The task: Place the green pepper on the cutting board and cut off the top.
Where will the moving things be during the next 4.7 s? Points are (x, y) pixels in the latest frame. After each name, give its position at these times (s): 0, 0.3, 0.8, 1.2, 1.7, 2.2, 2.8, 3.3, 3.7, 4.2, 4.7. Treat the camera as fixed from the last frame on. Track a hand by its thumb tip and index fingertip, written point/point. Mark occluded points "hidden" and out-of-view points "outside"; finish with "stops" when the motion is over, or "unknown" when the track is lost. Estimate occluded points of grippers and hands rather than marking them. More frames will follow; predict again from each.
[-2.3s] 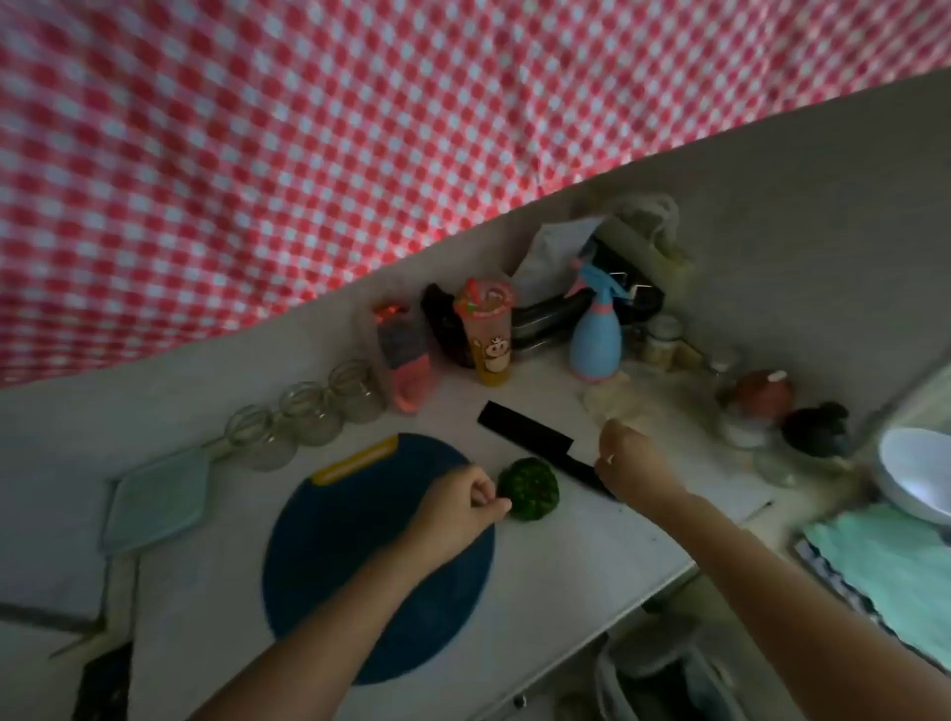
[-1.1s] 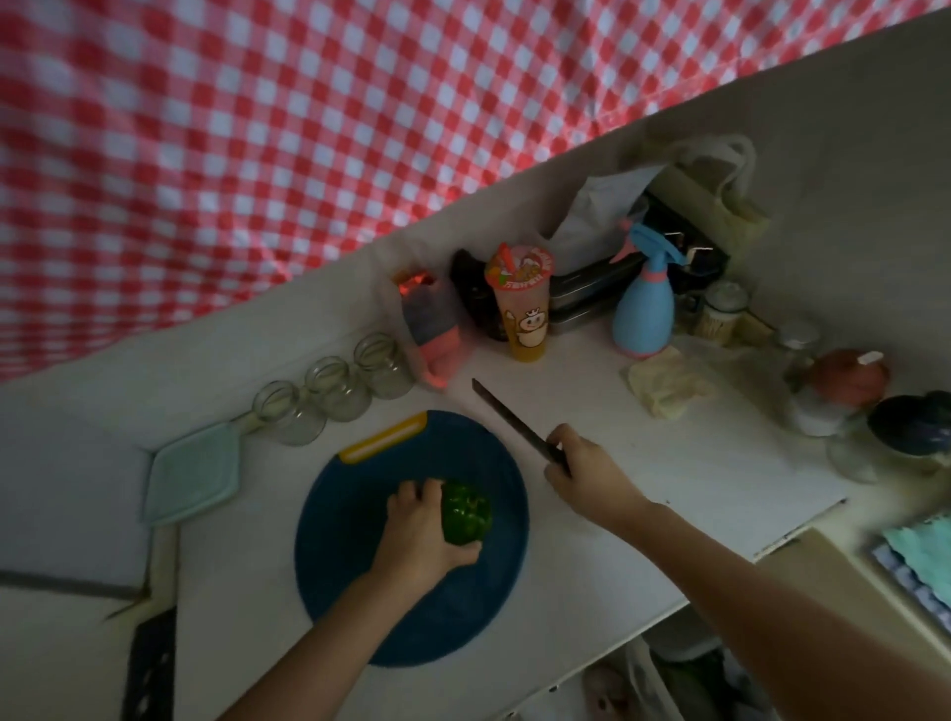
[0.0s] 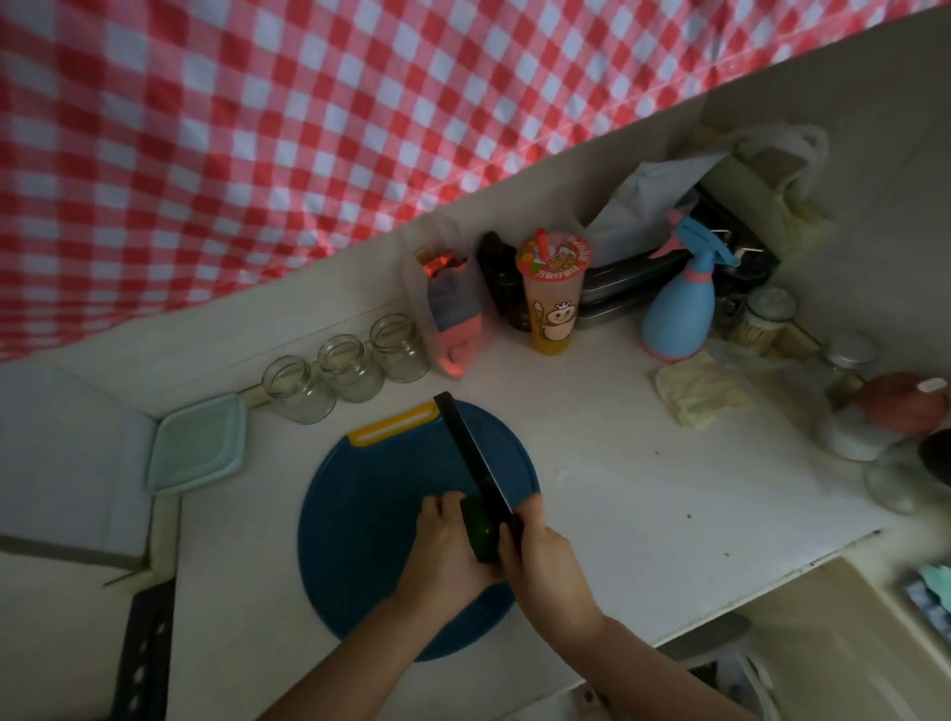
green bell pepper: (477, 528) (487, 533) (499, 535) (503, 549) (467, 551) (463, 551) (454, 536) (442, 559) (457, 554) (452, 558) (449, 552)
black kitchen knife: (495, 498) (500, 499) (512, 502) (547, 517) (506, 522) (513, 507) (505, 544) (491, 479) (494, 502) (487, 518) (481, 510)
green pepper stem: hidden hidden hidden (528, 532) (487, 548) (481, 542) (477, 542) (473, 543) (487, 536) (481, 547) (471, 543)
left hand: (513, 551)/(475, 510) (512, 554)/(479, 485) (501, 534)/(476, 487) (530, 587)/(478, 507) (496, 584)/(452, 504) (489, 591)/(451, 507) (475, 576)/(438, 494) (455, 609)/(453, 512) (464, 598)/(458, 518) (464, 607)/(439, 501) (470, 593)/(442, 513)
right hand: (499, 524)/(510, 528) (503, 527)/(510, 532) (509, 532)/(516, 531) (547, 524)/(554, 533) (520, 515)/(522, 541) (517, 509)/(521, 520) (509, 558)/(519, 563) (500, 479)/(500, 497) (502, 502)/(501, 517) (494, 516)/(495, 533) (481, 517)/(492, 530)

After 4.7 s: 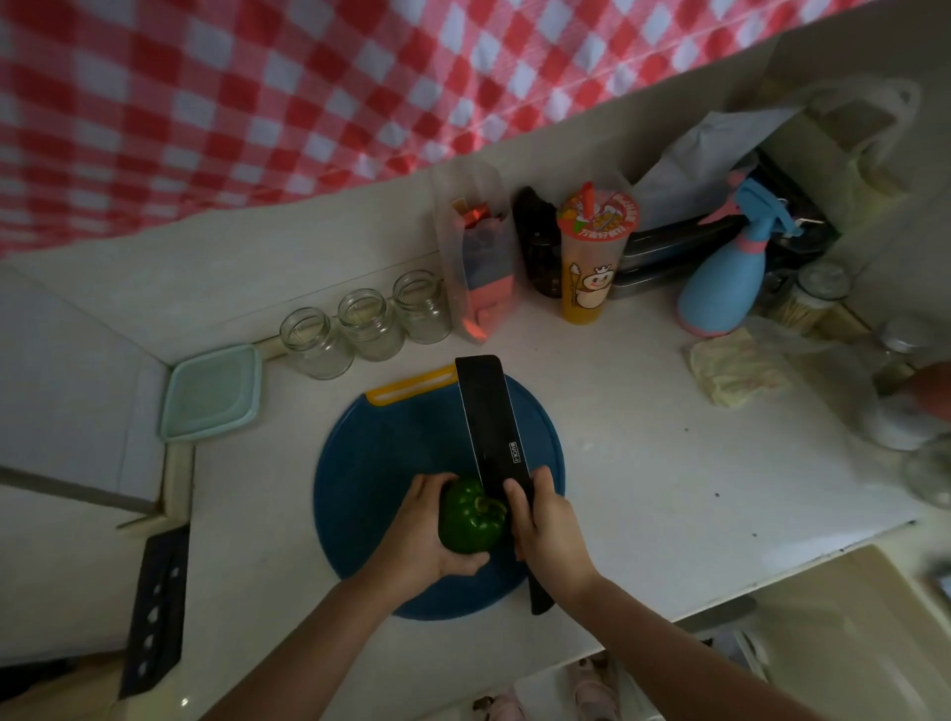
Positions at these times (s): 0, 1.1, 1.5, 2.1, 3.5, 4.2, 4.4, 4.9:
green bell pepper: (471, 516) (462, 515) (451, 504) (448, 493) (430, 478) (468, 492) (471, 486) (468, 484)
black kitchen knife: (508, 476) (495, 482) (481, 469) (470, 454) (449, 441) (500, 467) (500, 458) (502, 456)
green pepper stem: (493, 508) (478, 508) (467, 496) (461, 483) hidden hidden hidden hidden
left hand: (491, 558)/(464, 477) (502, 560)/(449, 473) (481, 539)/(448, 476) (466, 530)/(452, 469) (445, 514)/(433, 435) (482, 536)/(467, 456) (478, 530)/(475, 458) (470, 526)/(476, 452)
right hand: (506, 483)/(516, 497) (493, 487)/(500, 500) (479, 474)/(490, 483) (467, 463)/(477, 468) (448, 448)/(459, 455) (494, 469)/(504, 490) (498, 463)/(508, 482) (499, 460)/(506, 481)

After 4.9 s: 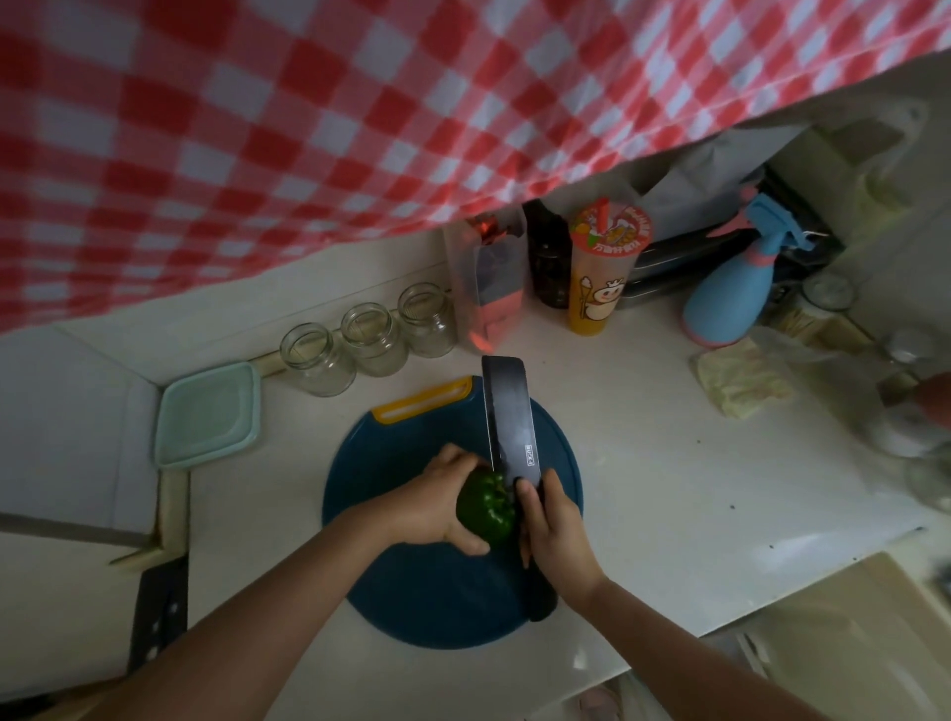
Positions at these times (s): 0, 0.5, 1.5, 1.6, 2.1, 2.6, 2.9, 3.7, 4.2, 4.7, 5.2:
green bell pepper: (486, 505) (484, 506) (485, 500) (486, 501) (498, 507) (506, 512) (500, 515) (506, 528) (563, 527) (602, 520) (674, 484)
black kitchen knife: (520, 476) (525, 475) (518, 470) (519, 472) (534, 482) (547, 484) (599, 479) (640, 508) stops
green pepper stem: hidden hidden hidden hidden hidden hidden (522, 508) (535, 490) (651, 509) (669, 495) (753, 517)
left hand: (490, 550)/(491, 470) (500, 542)/(485, 470) (506, 546)/(476, 448) (504, 539)/(482, 456) (503, 551)/(509, 475) (512, 558)/(505, 473) (515, 561)/(494, 474) (508, 562)/(520, 481) (558, 544)/(582, 475) (604, 522)/(638, 489) (715, 497)/(696, 457)
right hand: (519, 482)/(525, 502) (525, 483)/(523, 500) (513, 477)/(519, 497) (517, 480)/(522, 501) (532, 487)/(537, 509) (545, 480)/(547, 507) (599, 457)/(597, 480) (564, 483)/(548, 426) (604, 522)/(572, 462) (650, 498)/(639, 463) (715, 471)/(695, 416)

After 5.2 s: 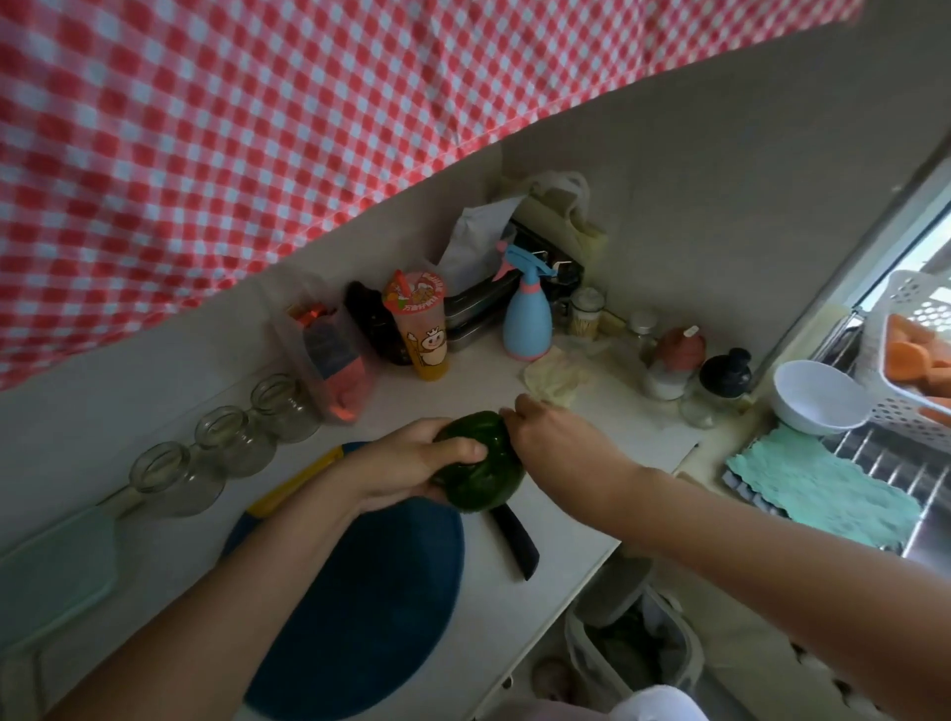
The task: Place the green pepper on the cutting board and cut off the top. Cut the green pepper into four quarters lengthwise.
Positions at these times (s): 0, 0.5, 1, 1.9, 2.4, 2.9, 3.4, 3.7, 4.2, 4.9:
green bell pepper: (478, 462) (544, 479) (581, 453) (642, 495) (638, 492) (484, 501) (367, 559) (371, 553) (376, 559) (383, 558)
black kitchen knife: (501, 513) (501, 513) (501, 513) (501, 513) (501, 513) (501, 513) (469, 484) (447, 484) (410, 530) (406, 533)
green pepper stem: (517, 462) (572, 454) (630, 447) (722, 598) hidden hidden hidden hidden hidden hidden
left hand: (488, 456)/(497, 439) (558, 513)/(575, 443) (600, 505)/(610, 407) (655, 547)/(652, 455) (645, 541)/(647, 455) (501, 536)/(477, 465) (396, 589)/(351, 530) (383, 542)/(347, 521) (380, 550)/(368, 532) (382, 538)/(369, 551)
right hand: (502, 442)/(484, 409) (581, 469)/(591, 499) (614, 459)/(628, 495) (727, 619)/(746, 622) (738, 565)/(736, 576) (523, 501)/(527, 471) (482, 514)/(489, 503) (450, 499)/(455, 500) (422, 529)/(449, 533) (410, 535)/(436, 541)

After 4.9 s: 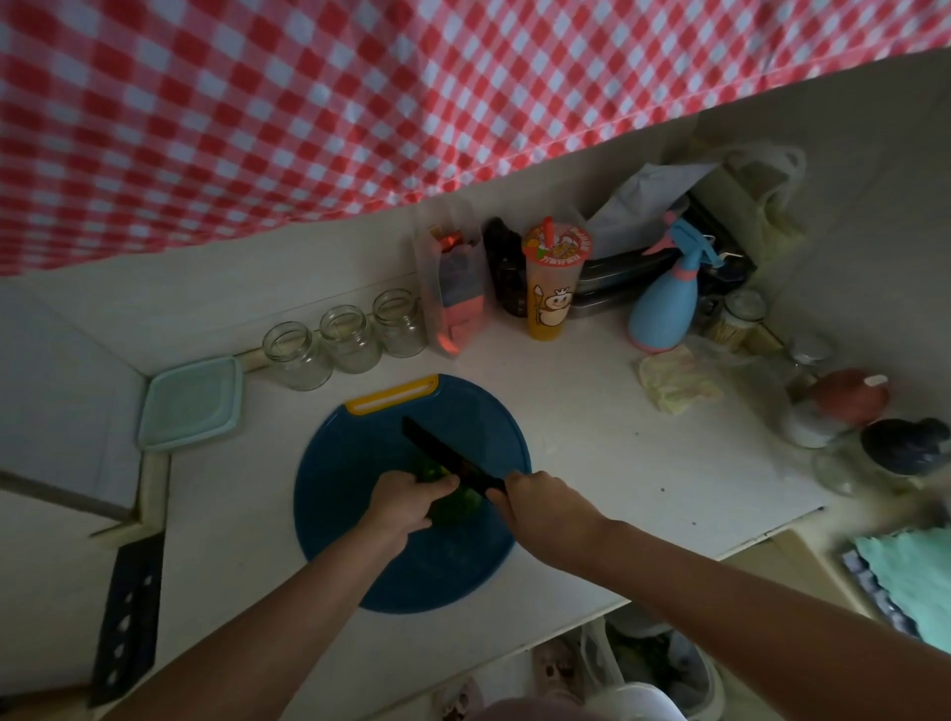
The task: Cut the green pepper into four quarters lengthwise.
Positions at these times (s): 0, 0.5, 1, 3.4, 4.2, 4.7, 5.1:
green bell pepper: (452, 492) (453, 497) (453, 497) (455, 487) (448, 488) (420, 518) (394, 503)
black kitchen knife: (484, 480) (470, 470) (476, 474) (468, 500) (462, 507) (458, 508) (437, 489)
left hand: (457, 475)/(441, 481) (457, 473)/(441, 477) (454, 473)/(437, 476) (459, 477)/(449, 476) (442, 492)/(437, 480) (410, 507)/(406, 505) (383, 519)/(379, 509)
right hand: (488, 484)/(508, 498) (488, 476)/(489, 487) (493, 477)/(487, 479) (477, 538)/(487, 511) (470, 523)/(484, 527) (465, 517)/(483, 518) (442, 497)/(462, 513)

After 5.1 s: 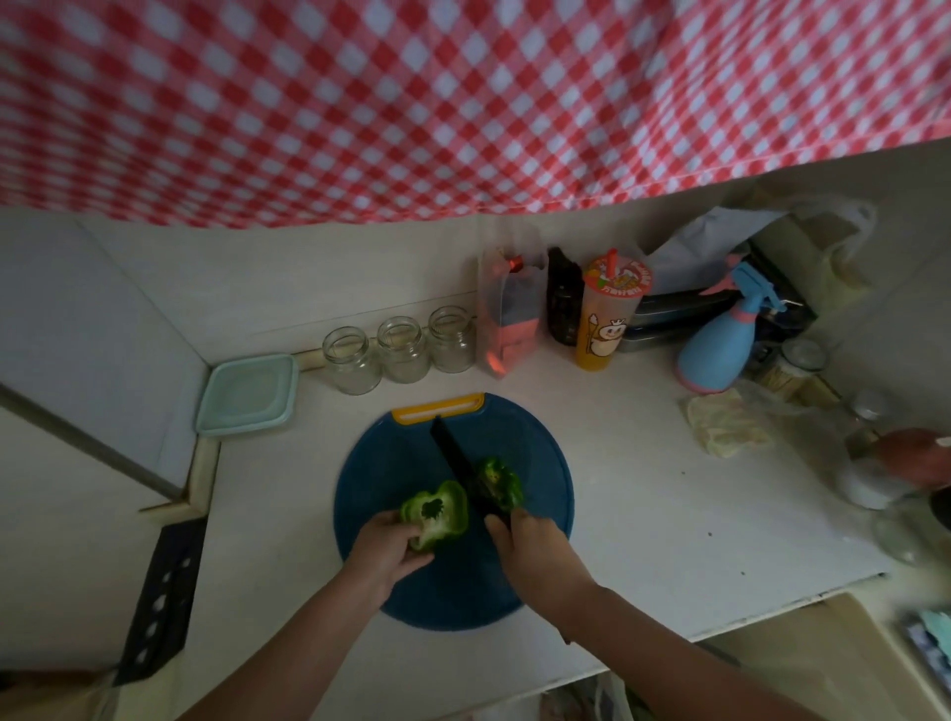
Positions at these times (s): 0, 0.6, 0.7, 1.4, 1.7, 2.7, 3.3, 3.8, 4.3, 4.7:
green bell pepper: (435, 514) (448, 518) (446, 518) (449, 525) (443, 526) (408, 528) hidden hidden (408, 508) (408, 508)
black kitchen knife: (486, 502) (482, 556) (483, 559) (491, 547) (481, 540) (461, 523) (539, 502) (584, 501) (564, 502) (561, 508)
green pepper half: (501, 485) (501, 485) (501, 485) (501, 485) (501, 485) (501, 485) (501, 485) (537, 473) (533, 480) (536, 481)
left hand: (424, 529)/(420, 519) (440, 528)/(427, 536) (438, 530)/(423, 527) (442, 516)/(427, 522) (441, 524)/(424, 528) (410, 517)/(398, 512) (474, 464)/(466, 433) (529, 458)/(518, 443) (514, 487)/(497, 497) (521, 488)/(510, 501)
right hand: (489, 512)/(505, 532) (480, 561)/(500, 560) (481, 567)/(501, 562) (493, 556)/(512, 565) (484, 548)/(502, 559) (467, 530)/(481, 540) (542, 511)/(554, 537) (583, 508)/(593, 538) (566, 508)/(578, 544) (564, 522)/(573, 550)

